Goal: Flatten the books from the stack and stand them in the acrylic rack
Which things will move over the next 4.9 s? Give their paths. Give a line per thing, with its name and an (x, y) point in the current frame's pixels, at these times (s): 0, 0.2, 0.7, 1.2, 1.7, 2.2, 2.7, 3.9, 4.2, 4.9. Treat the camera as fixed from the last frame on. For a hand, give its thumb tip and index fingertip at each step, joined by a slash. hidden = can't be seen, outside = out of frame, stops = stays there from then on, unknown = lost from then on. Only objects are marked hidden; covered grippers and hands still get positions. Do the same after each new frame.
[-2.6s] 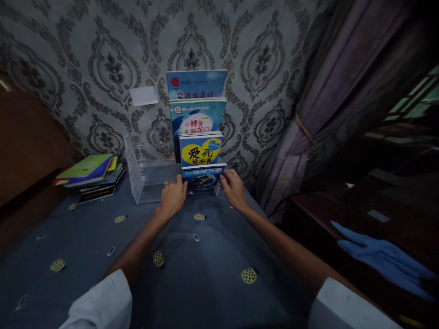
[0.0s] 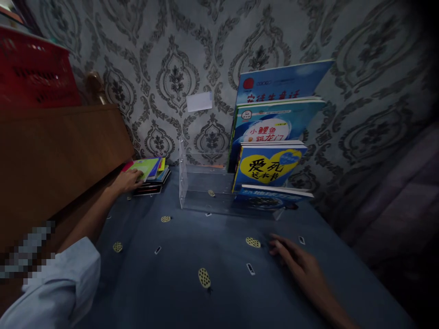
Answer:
lime-green paperback with a girl on the front cover: (142, 169) (141, 169) (138, 166) (144, 226) (148, 231) (173, 258) (240, 284) (244, 278) (245, 279) (248, 280)
left hand: (142, 180)/(142, 174) (139, 184)/(141, 173) (131, 177)/(129, 174) (129, 231)/(132, 224) (148, 223)/(149, 212) (170, 252)/(170, 232) (217, 267)/(216, 245) (227, 246)/(232, 235) (238, 248)/(246, 238) (248, 247)/(260, 240)
right hand: (275, 241)/(268, 236) (275, 241)/(267, 236) (274, 243)/(266, 238) (271, 245)/(263, 240) (271, 246)/(262, 240) (268, 255)/(254, 248) (260, 264)/(249, 251) (259, 248)/(248, 230) (262, 246)/(252, 228) (263, 247)/(253, 227)

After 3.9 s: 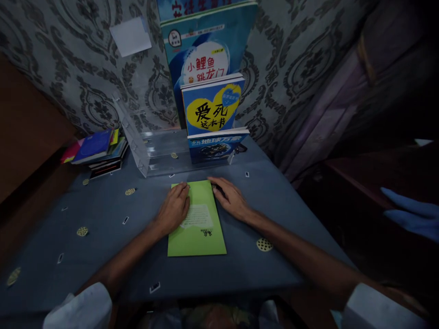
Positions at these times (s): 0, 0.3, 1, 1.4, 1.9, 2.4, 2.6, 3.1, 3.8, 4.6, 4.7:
left hand: (188, 197)/(193, 187) (198, 195)/(204, 185) (206, 192)/(215, 183) (207, 193)/(217, 187) (210, 203)/(221, 200) (213, 235)/(227, 231) (215, 251)/(230, 247) (207, 241)/(221, 238) (166, 197)/(177, 193) (159, 261)/(176, 254) (160, 266)/(177, 255)
right hand: (214, 189)/(205, 178) (215, 188)/(208, 175) (217, 187)/(208, 174) (216, 187)/(208, 176) (215, 187)/(205, 180) (214, 189)/(206, 181) (213, 190)/(205, 182) (210, 195)/(203, 183) (209, 196)/(203, 187) (208, 199)/(203, 189) (202, 211)/(196, 200)

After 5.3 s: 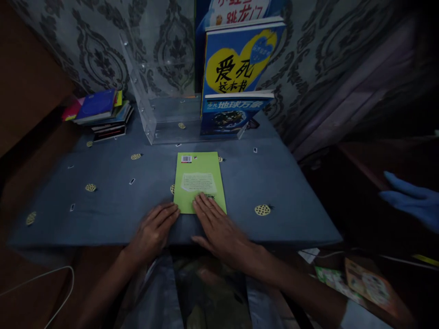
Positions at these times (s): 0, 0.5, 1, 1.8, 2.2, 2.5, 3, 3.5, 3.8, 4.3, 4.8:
lime-green paperback with a girl on the front cover: (199, 182) (200, 181) (198, 181) (187, 169) (184, 164) (185, 165) (185, 164) (183, 164) (184, 166) (186, 167) (187, 167)
left hand: (168, 220)/(186, 211) (177, 206)/(190, 197) (185, 169)/(191, 162) (188, 204)/(188, 205) (192, 171)/(193, 172) (203, 154)/(208, 147) (211, 166)/(218, 160) (213, 180)/(222, 178) (212, 182)/(214, 172) (209, 181)/(205, 156) (191, 164)/(188, 149)
right hand: (193, 234)/(189, 202) (208, 228)/(202, 202) (207, 203)/(199, 188) (216, 164)/(212, 166) (215, 168)/(211, 171) (215, 168)/(212, 171) (218, 164)/(214, 169) (214, 163)/(206, 161) (207, 158)/(200, 155) (203, 154)/(199, 148) (204, 159)/(200, 151)

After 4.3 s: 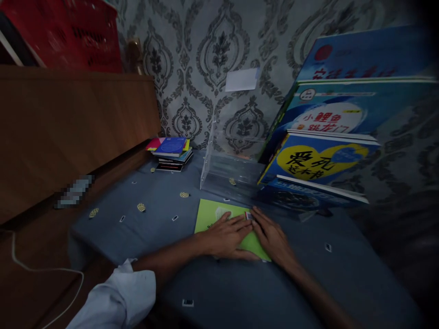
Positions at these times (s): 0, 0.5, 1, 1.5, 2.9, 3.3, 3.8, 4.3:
left hand: (259, 262)/(256, 226) (238, 228)/(235, 209) (236, 227)/(236, 213) (251, 268)/(252, 232) (256, 250)/(253, 242) (256, 251)/(254, 241) (255, 256)/(254, 241) (222, 211)/(222, 204)
right hand: (252, 221)/(246, 211) (252, 227)/(247, 215) (254, 250)/(251, 227) (253, 256)/(250, 229) (259, 255)/(253, 236) (260, 251)/(253, 238) (260, 255)/(254, 243) (258, 259)/(253, 241)

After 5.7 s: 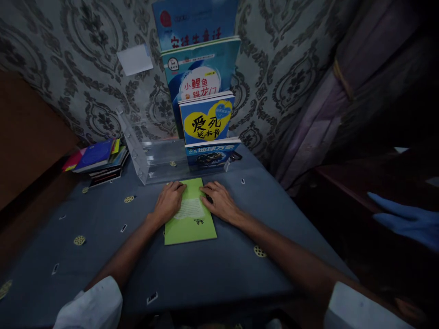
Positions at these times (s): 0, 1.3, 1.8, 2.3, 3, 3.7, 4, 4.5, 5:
lime-green paperback with a girl on the front cover: (187, 209) (187, 212) (186, 211) (186, 211) (183, 214) (180, 229) (183, 210) (188, 228) (193, 227)
left hand: (181, 192)/(188, 188) (196, 195)/(208, 194) (205, 234)/(220, 229) (207, 245)/(211, 228) (194, 233)/(198, 229) (178, 227)/(178, 221) (153, 193)/(161, 185) (175, 182)/(179, 186) (163, 202)/(169, 200)
right hand: (202, 197)/(198, 191) (210, 191)/(200, 180) (206, 194)/(198, 188) (201, 198)/(195, 187) (212, 224)/(198, 213) (197, 230)/(198, 233) (200, 216)/(199, 223) (200, 213)/(211, 223) (207, 208)/(210, 212)

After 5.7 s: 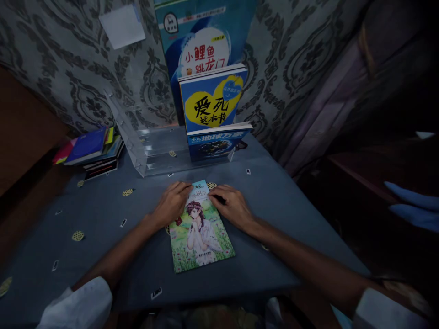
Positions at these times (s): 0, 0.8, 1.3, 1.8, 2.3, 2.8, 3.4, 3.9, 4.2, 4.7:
lime-green paperback with a girl on the front cover: (197, 224) (196, 224) (195, 221) (194, 219) (178, 205) (177, 209) stops
left hand: (187, 194)/(196, 188) (197, 193)/(211, 188) (208, 225)/(224, 222) (225, 263)/(234, 252) (188, 223)/(178, 238) (193, 189)/(197, 183) (205, 213)/(208, 202) (203, 208)/(201, 207) (204, 210)/(202, 205) (169, 209)/(171, 197)
right hand: (210, 196)/(205, 199) (214, 188)/(206, 191) (215, 187)/(207, 188) (207, 188)/(199, 180) (211, 187)/(210, 195) (212, 188)/(214, 199) (213, 188)/(213, 198) (215, 186)/(215, 197) (216, 186)/(214, 197) (208, 199)/(203, 202)

